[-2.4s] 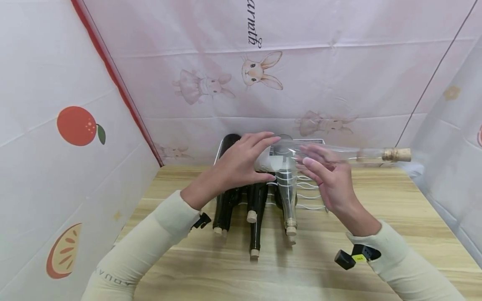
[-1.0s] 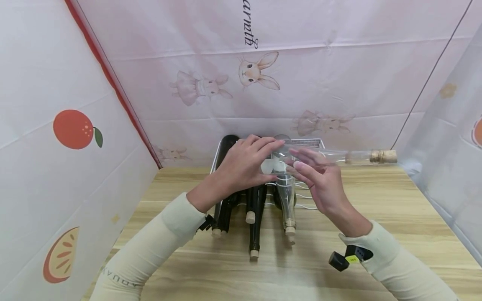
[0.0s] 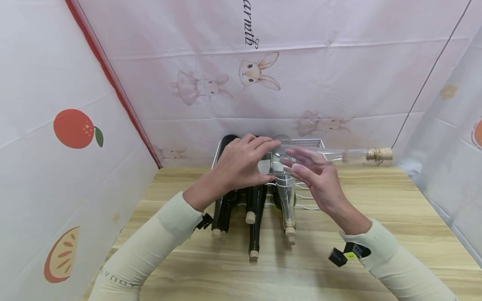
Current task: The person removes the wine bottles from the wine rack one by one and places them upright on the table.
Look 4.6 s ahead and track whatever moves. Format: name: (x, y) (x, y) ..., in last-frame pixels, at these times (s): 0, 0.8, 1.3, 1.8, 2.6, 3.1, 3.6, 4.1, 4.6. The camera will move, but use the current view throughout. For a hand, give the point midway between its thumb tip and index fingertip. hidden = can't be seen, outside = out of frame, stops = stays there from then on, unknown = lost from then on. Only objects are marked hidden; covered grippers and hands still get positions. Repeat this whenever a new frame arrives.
clear glass bottle with cork: (307, 157) (303, 153) (292, 146) (267, 136) (232, 123) (215, 124) (203, 129) (195, 130) (186, 134)
left hand: (274, 161) (270, 157) (261, 152) (244, 143) (218, 135) (205, 137) (197, 141) (188, 143) (181, 145)
right hand: (290, 157) (290, 156) (290, 159) (286, 165) (285, 175) (285, 177) (283, 183) (280, 186) (280, 184)

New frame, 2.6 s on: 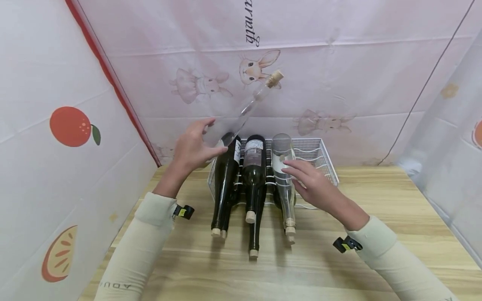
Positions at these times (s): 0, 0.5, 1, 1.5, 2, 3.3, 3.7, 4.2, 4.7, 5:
clear glass bottle with cork: (232, 122) (215, 122) (203, 127) (194, 129) (186, 133) (167, 141) (164, 142) stops
left hand: (218, 134) (205, 136) (196, 140) (187, 142) (180, 144) (165, 149) (163, 151) stops
right hand: (285, 175) (285, 177) (284, 183) (280, 185) (280, 184) (278, 180) stops

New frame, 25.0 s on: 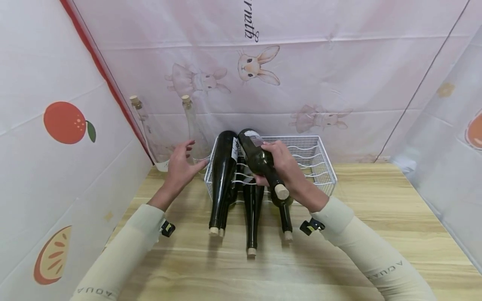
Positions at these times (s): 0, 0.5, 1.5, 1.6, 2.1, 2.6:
left hand: (199, 151) (210, 151) (225, 154) (226, 154) (231, 155) (234, 157)

